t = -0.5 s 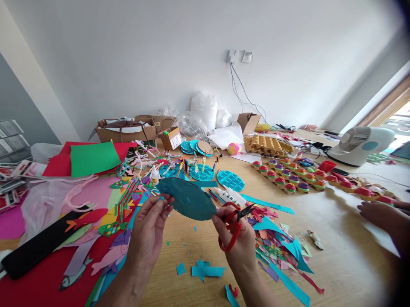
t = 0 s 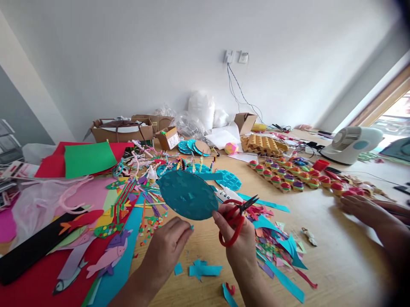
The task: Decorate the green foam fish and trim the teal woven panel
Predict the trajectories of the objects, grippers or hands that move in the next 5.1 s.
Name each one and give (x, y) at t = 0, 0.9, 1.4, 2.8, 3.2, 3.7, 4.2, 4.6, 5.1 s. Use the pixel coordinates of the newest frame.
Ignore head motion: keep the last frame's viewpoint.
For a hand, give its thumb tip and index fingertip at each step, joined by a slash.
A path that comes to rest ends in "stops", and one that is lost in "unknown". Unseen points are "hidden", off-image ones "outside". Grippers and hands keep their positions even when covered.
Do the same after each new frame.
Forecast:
teal woven paper panel: (188, 195) (172, 221) (170, 230) (155, 207) (154, 199) (159, 202) (162, 207) (164, 209) (164, 211)
red-handled scissors: (235, 218) (233, 247) (232, 248) (205, 233) (219, 225) (219, 221) (204, 217) stops
left hand: (190, 228)/(192, 235) (151, 205)/(147, 199) (145, 211)/(141, 203) (145, 209)/(139, 204) (142, 209)/(137, 204) (145, 212)/(138, 209) (149, 216)/(141, 211) (149, 217)/(142, 212) (149, 218)/(144, 213)
right hand: (214, 212)/(217, 211) (213, 231)/(210, 233) (212, 233)/(209, 234) (192, 229)/(192, 231) (212, 235)/(216, 237) (212, 225)/(213, 226) (206, 220)/(204, 213) (203, 219)/(203, 214) (202, 219)/(204, 219)

